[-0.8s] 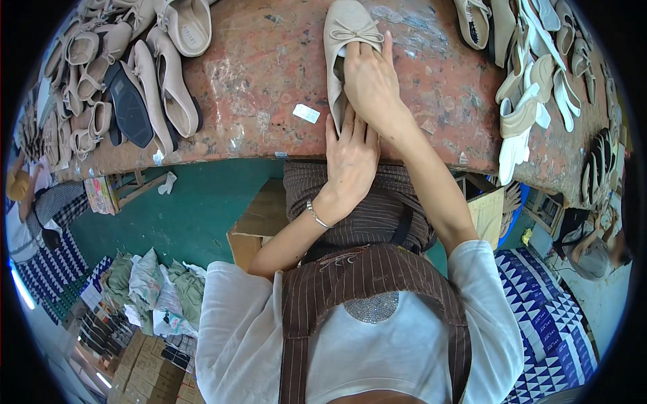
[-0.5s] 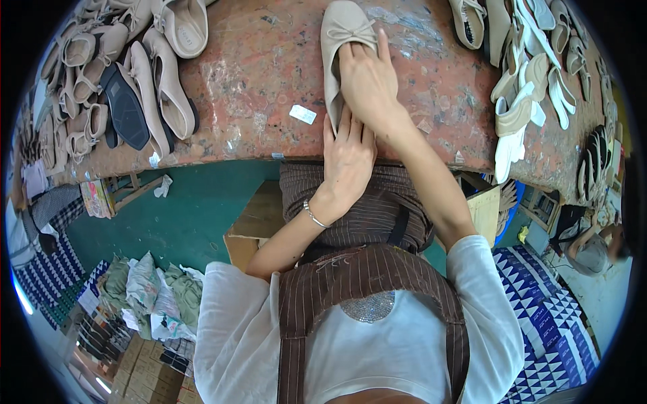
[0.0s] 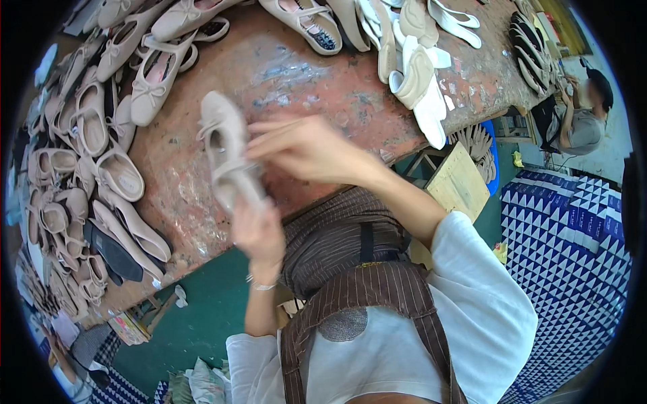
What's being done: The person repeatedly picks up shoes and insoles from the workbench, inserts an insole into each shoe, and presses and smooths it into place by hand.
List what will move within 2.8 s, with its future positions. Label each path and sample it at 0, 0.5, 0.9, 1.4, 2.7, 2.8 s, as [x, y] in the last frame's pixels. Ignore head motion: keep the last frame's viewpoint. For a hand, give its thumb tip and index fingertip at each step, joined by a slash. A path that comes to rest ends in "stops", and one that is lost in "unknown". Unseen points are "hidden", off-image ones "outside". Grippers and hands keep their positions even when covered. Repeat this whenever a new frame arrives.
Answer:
white foam insole: hidden [408, 67] [366, 99] [332, 82] stops
beige insole with white underside: [416, 79] [394, 62] [444, 16] [475, 107] [267, 185] [266, 184]
left hand: [269, 202]/[261, 198] [213, 159]/[181, 133] [333, 104]/[348, 97] unknown
right hand: [279, 152]/[256, 149] [406, 90]/[415, 61] [437, 43]/[431, 36] [507, 78]/[470, 63] [271, 197]/[262, 198] [270, 196]/[259, 198]

